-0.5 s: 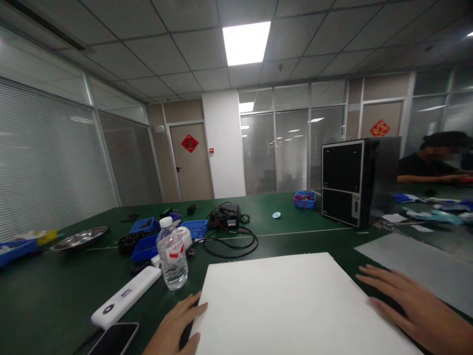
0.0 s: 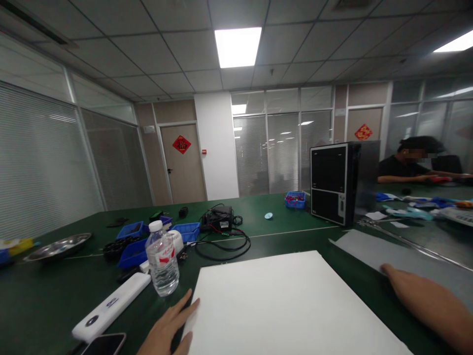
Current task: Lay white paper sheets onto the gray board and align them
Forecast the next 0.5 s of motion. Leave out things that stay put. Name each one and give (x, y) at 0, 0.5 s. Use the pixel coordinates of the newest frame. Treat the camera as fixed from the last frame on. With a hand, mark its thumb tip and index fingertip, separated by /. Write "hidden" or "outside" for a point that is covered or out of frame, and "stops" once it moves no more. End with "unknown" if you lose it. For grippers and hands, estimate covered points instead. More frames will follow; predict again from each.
translucent white paper sheet: (406, 268) (349, 298)
right hand: (392, 280)/(382, 275) (362, 293)/(353, 282)

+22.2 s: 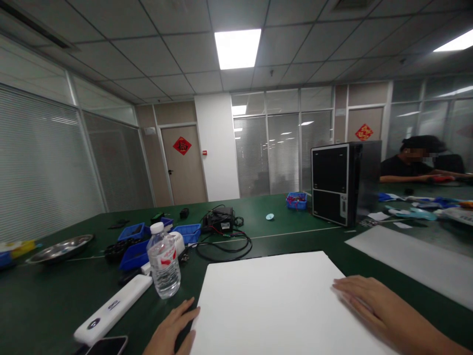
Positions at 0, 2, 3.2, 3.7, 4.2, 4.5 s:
translucent white paper sheet: (414, 259) (330, 301) (281, 305) hidden hidden hidden
translucent white paper sheet: hidden (416, 260) hidden (346, 286) (314, 299) (299, 306)
left hand: (187, 329)/(200, 310) (187, 330)/(198, 311) (189, 340)/(203, 312) (188, 333)/(199, 305) (192, 330)/(204, 309) (191, 333)/(204, 311)
right hand: (347, 302)/(333, 290) (358, 288)/(356, 290) unknown

